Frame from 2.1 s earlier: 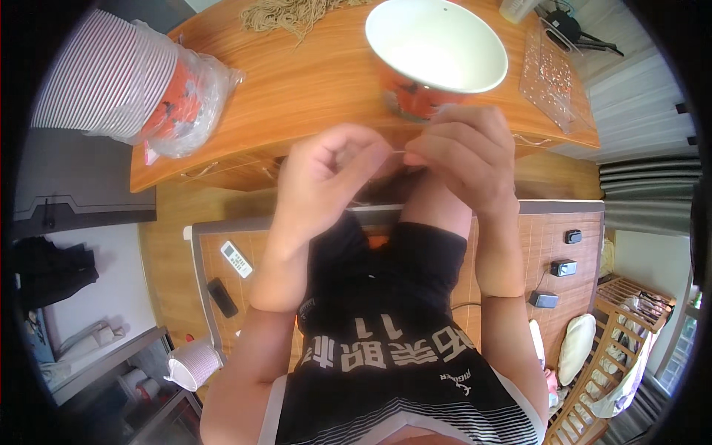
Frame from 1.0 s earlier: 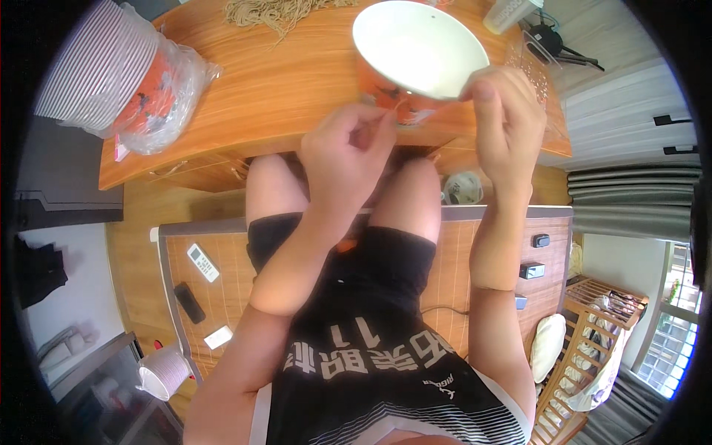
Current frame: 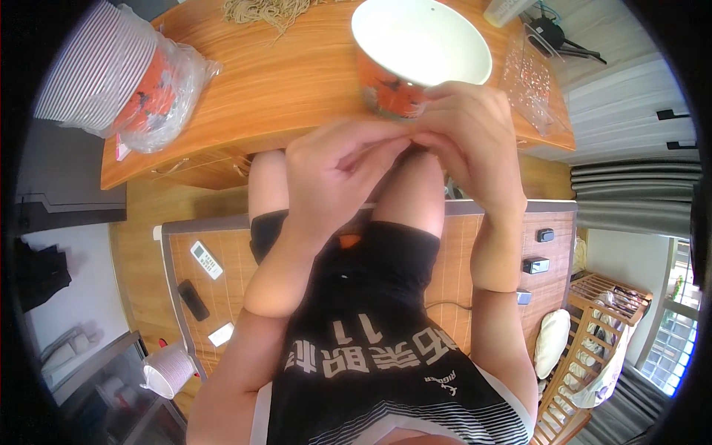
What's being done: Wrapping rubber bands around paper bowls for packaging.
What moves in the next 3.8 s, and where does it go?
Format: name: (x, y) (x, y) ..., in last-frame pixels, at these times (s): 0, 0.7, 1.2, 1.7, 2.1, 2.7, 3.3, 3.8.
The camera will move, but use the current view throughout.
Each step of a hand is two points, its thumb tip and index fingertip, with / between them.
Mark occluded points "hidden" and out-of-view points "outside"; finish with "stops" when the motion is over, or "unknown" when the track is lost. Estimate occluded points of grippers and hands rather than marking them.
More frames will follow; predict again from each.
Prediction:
piece of tan twine: (409, 136) (406, 140) (408, 138) (408, 144) (410, 126) (404, 89) stops
left hand: (395, 143)/(395, 125) (396, 152)/(397, 133) (397, 151)/(397, 135) (397, 155)/(398, 142) (396, 143)/(395, 132) (392, 97)/(385, 91) (398, 94)/(390, 88) (401, 93)/(392, 88)
right hand: (419, 136)/(419, 123) (425, 147)/(420, 131) (431, 143)/(432, 127) (437, 162)/(424, 136) (444, 135)/(439, 118) (441, 82)/(440, 71) (451, 76)/(438, 68) (415, 74)/(413, 81)

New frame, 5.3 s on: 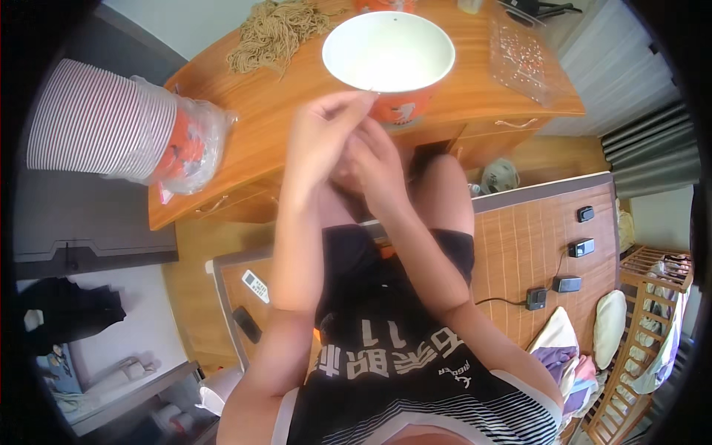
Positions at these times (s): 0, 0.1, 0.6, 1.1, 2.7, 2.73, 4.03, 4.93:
orange and white paper bowl: (389, 65) (389, 65) (391, 63) (392, 65) (403, 68) (403, 67) (373, 68) (375, 64)
piece of tan twine: (375, 95) (373, 95) (384, 106) (384, 102) (392, 108) (392, 107) (384, 99) (377, 87)
left hand: (366, 100)/(371, 102) (364, 103)/(368, 103) (365, 107)/(360, 102) (379, 112)/(379, 108) (386, 119)/(385, 112) (387, 119)/(386, 111) (376, 111)/(375, 103) (373, 108)/(372, 95)
right hand: (349, 137)/(346, 116) (350, 132)/(344, 115) (389, 127)/(375, 121) (376, 130)/(376, 119) (409, 112)/(400, 102) (409, 111)/(400, 101) (405, 110)/(391, 97) (387, 86)/(391, 85)

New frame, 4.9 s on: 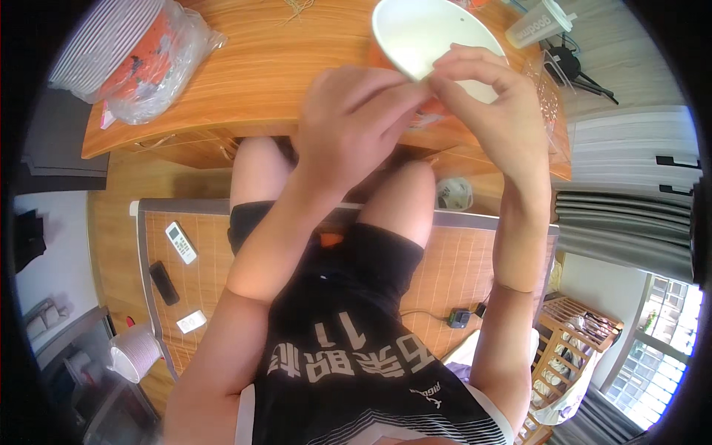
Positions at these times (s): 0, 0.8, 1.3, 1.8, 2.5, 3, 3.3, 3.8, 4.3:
orange and white paper bowl: (435, 53) (435, 54) (438, 52) (434, 56) (425, 57) (424, 60) stops
piece of tan twine: (426, 80) (428, 76) (430, 65) (418, 72) (386, 123) (370, 127) (374, 128) (378, 116) (405, 101)
left hand: (407, 98)/(420, 87) (406, 91)/(416, 81) (415, 77)/(418, 69) (404, 83)/(404, 72) (423, 69)/(415, 66) (390, 93)/(389, 78) (379, 107)/(384, 97) (382, 95)/(382, 70) (387, 106)/(388, 91)
right hand: (439, 85)/(439, 84) (439, 86)/(437, 80) (439, 76)/(434, 78) (435, 75)/(431, 72) (429, 69)/(429, 72) (417, 77)/(415, 66) (409, 91)/(413, 67) (412, 89)/(409, 75) (426, 127)/(426, 122)

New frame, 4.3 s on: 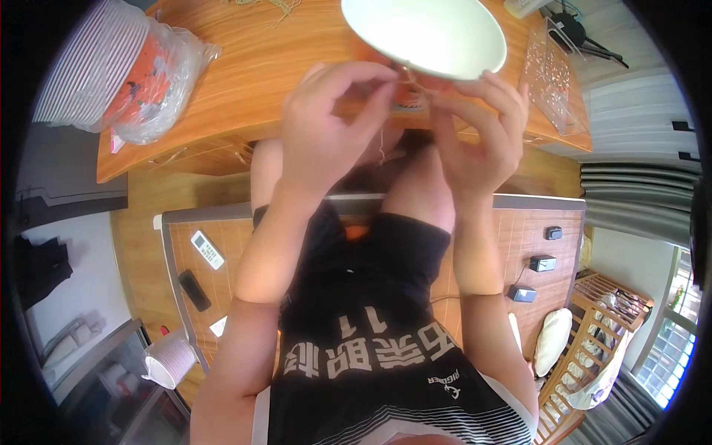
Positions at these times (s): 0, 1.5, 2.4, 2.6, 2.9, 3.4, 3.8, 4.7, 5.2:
orange and white paper bowl: (423, 42) (423, 37) (409, 42) (413, 40) (405, 31) (391, 23) (387, 32) (377, 41) (388, 38)
piece of tan twine: (407, 85) (406, 73) (403, 73) (407, 68) (409, 68) (395, 52) (371, 57) (330, 82) (339, 84)
left hand: (389, 92)/(387, 77) (398, 89)/(397, 77) (383, 78)/(388, 68) (390, 76)/(391, 66) (386, 77)/(390, 67) (380, 68)/(379, 56) (359, 62)/(355, 53) (320, 74)/(333, 73) (277, 86)/(292, 45)
right hand: (434, 109)/(432, 104) (423, 76)/(422, 65) (427, 84)/(418, 70) (432, 77)/(422, 66) (422, 71)/(418, 63) (414, 59)/(404, 53) (389, 63)/(379, 48) (355, 76)/(351, 61) (432, 88)/(418, 71)

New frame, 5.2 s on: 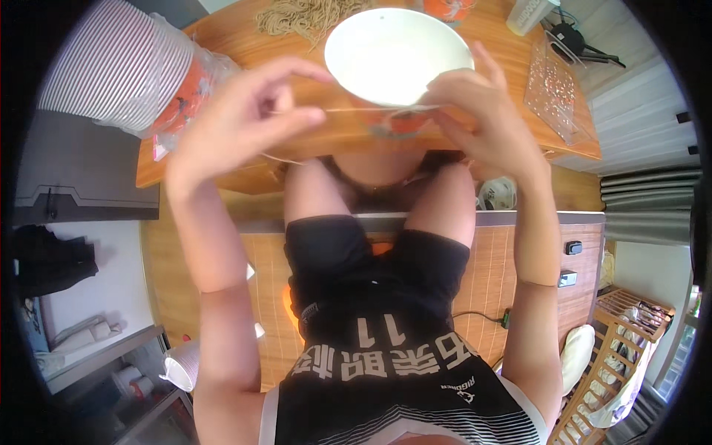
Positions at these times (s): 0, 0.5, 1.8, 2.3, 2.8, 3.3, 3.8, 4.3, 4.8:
orange and white paper bowl: (398, 69) (439, 75) (418, 41) (418, 41) (417, 43) (419, 45) (421, 46) stops
piece of tan twine: (362, 109) (405, 53) (372, 70) (374, 58) (380, 50) (382, 46) (385, 42) (383, 41) (386, 36)
left hand: (312, 110)/(323, 77) (296, 66)/(310, 57) (359, 167)/(341, 116) (374, 113)/(374, 102) (386, 91)/(382, 86) (398, 82)/(389, 77) (403, 75)/(395, 73) (395, 78)/(387, 79) (386, 75)/(394, 76)
right hand: (439, 110)/(426, 96) (452, 95)/(436, 66) (371, 164)/(365, 144) (418, 117)/(403, 98) (432, 75)/(431, 54) (430, 77)/(427, 60) (424, 62)/(417, 63) (425, 42)/(429, 38) (399, 84)/(408, 92)

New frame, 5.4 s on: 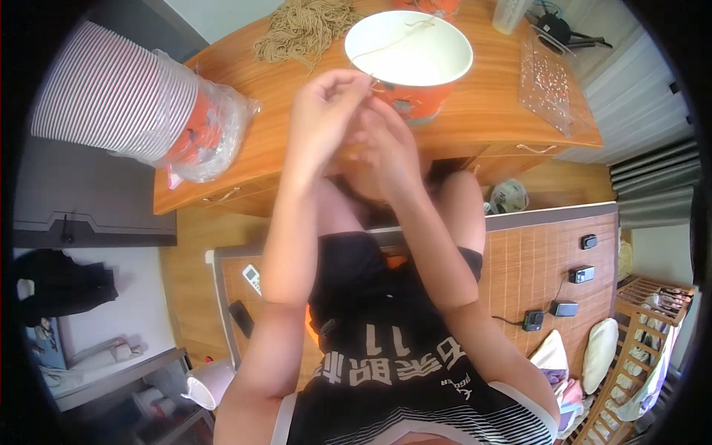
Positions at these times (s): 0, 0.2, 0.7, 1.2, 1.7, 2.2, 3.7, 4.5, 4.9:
orange and white paper bowl: (408, 63) (413, 64) (408, 65) (404, 64) (406, 64) (403, 64) (389, 68) (384, 65) (380, 69)
piece of tan twine: (373, 53) (377, 53) (369, 58) (375, 56) (378, 56) (373, 61) (370, 66) (366, 63) (361, 65)
left hand: (367, 79)/(371, 81) (366, 80)/(371, 84) (363, 81)/(362, 82) (375, 93)/(375, 95) (376, 93)/(378, 96) (378, 95)/(379, 90) (376, 98)/(371, 92) (373, 92)/(371, 89) (364, 93)/(358, 88)
right hand: (366, 111)/(363, 98) (358, 98)/(351, 86) (373, 102)/(362, 101) (374, 109)/(367, 104) (386, 104)/(376, 101) (394, 109)/(395, 99) (398, 91)/(398, 81) (387, 82)/(391, 81) (375, 84)/(383, 85)

